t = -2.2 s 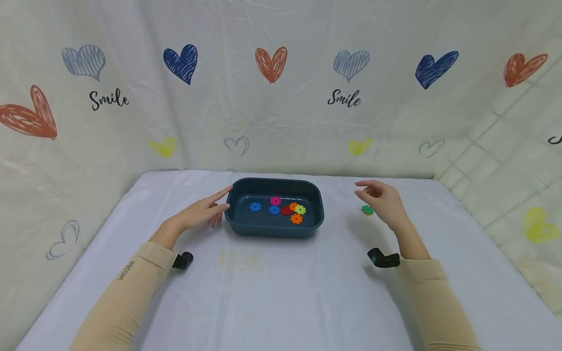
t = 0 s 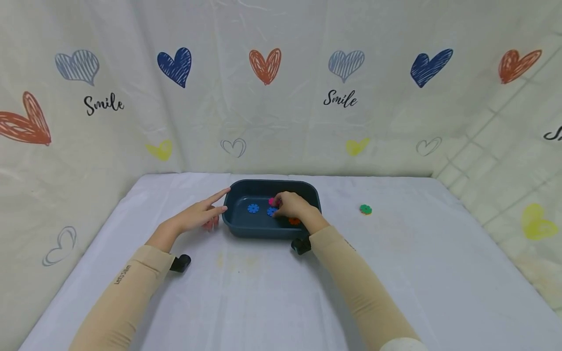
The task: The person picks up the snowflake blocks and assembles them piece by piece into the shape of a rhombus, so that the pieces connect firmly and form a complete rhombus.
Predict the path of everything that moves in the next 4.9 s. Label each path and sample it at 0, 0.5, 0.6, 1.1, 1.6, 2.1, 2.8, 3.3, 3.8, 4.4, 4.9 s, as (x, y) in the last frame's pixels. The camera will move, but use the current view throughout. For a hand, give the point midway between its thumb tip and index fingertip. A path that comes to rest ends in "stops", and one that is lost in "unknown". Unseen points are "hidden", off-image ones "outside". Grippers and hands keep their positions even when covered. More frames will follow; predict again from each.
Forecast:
blue snowflake block: (271, 212) (271, 212) (271, 212) (272, 213) (272, 213) (272, 214) (270, 213) (270, 214) (271, 212) (272, 197) (284, 187)
right hand: (280, 211) (281, 213) (281, 213) (281, 213) (281, 212) (280, 213) (280, 215) (278, 214) (278, 214) (278, 199) (292, 187)

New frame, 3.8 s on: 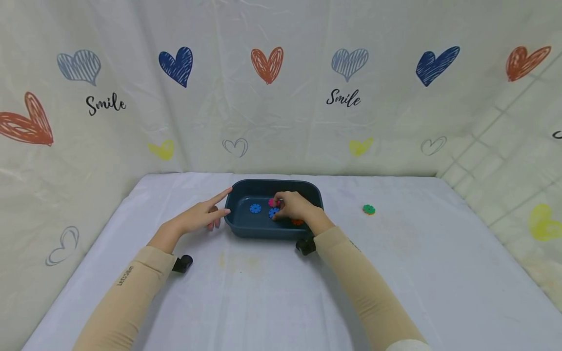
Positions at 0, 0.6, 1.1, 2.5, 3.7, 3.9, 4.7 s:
blue snowflake block: (273, 213) (274, 198) (287, 188) (355, 191) (371, 206) stops
right hand: (281, 214) (281, 199) (295, 187) (364, 190) (381, 206) stops

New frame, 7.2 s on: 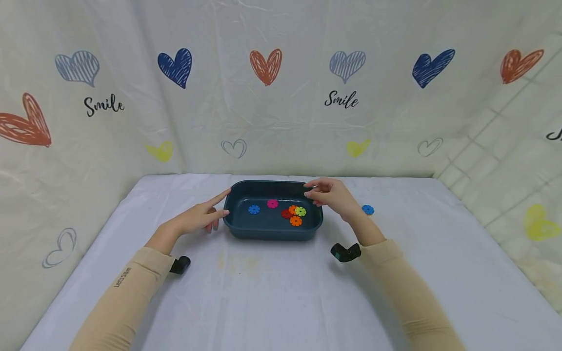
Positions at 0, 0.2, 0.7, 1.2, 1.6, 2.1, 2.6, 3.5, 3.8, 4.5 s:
orange snowflake block: (294, 210) (294, 210) (294, 210) (294, 210) (292, 210) (289, 208) (288, 207) (287, 204) (289, 202) (305, 189)
right hand: (314, 191) (304, 193) (299, 207) (301, 211) (299, 213) (295, 212) (292, 210) (292, 205) (293, 205) (308, 191)

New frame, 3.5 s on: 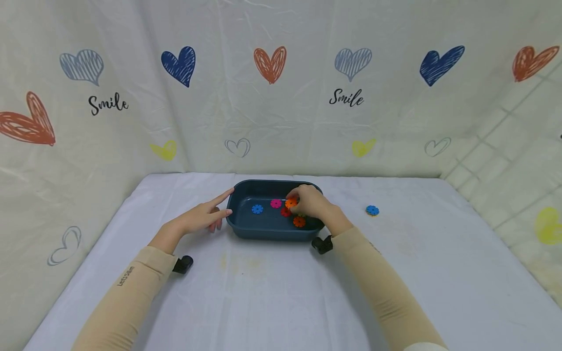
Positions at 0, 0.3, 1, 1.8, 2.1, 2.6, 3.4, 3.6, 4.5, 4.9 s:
orange snowflake block: (291, 204) (292, 202) (309, 189) (343, 189) (356, 190) (372, 196) (374, 205) stops
right hand: (295, 205) (296, 205) (312, 191) (348, 191) (361, 192) (377, 195) (379, 206) stops

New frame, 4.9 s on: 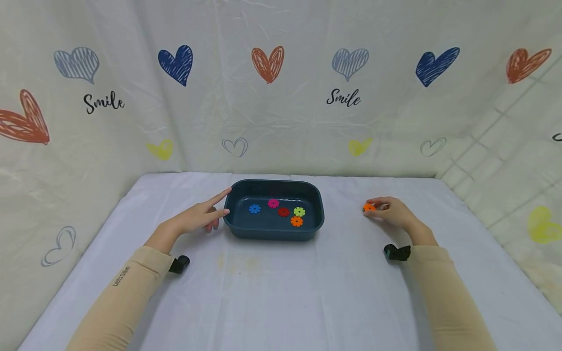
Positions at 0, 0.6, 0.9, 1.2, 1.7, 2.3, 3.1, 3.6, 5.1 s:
right hand: (374, 208) (380, 195) (364, 186) (338, 186) (302, 195) (289, 209) (289, 213) stops

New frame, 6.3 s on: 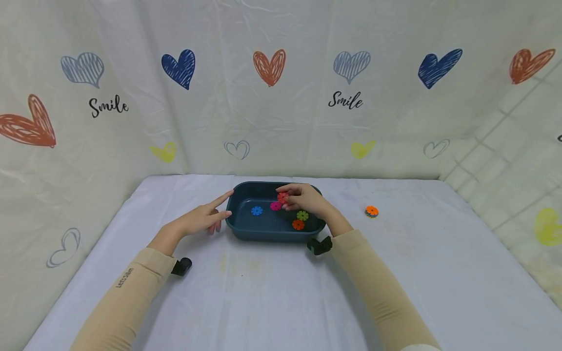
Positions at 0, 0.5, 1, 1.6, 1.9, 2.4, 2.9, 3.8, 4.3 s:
red snowflake block: (283, 197) (287, 195) (291, 195) (303, 192) (316, 191) (333, 191) (357, 193) (375, 205) (374, 207)
right hand: (288, 195) (292, 194) (295, 195) (309, 193) (321, 193) (338, 193) (361, 194) (381, 206) (379, 208)

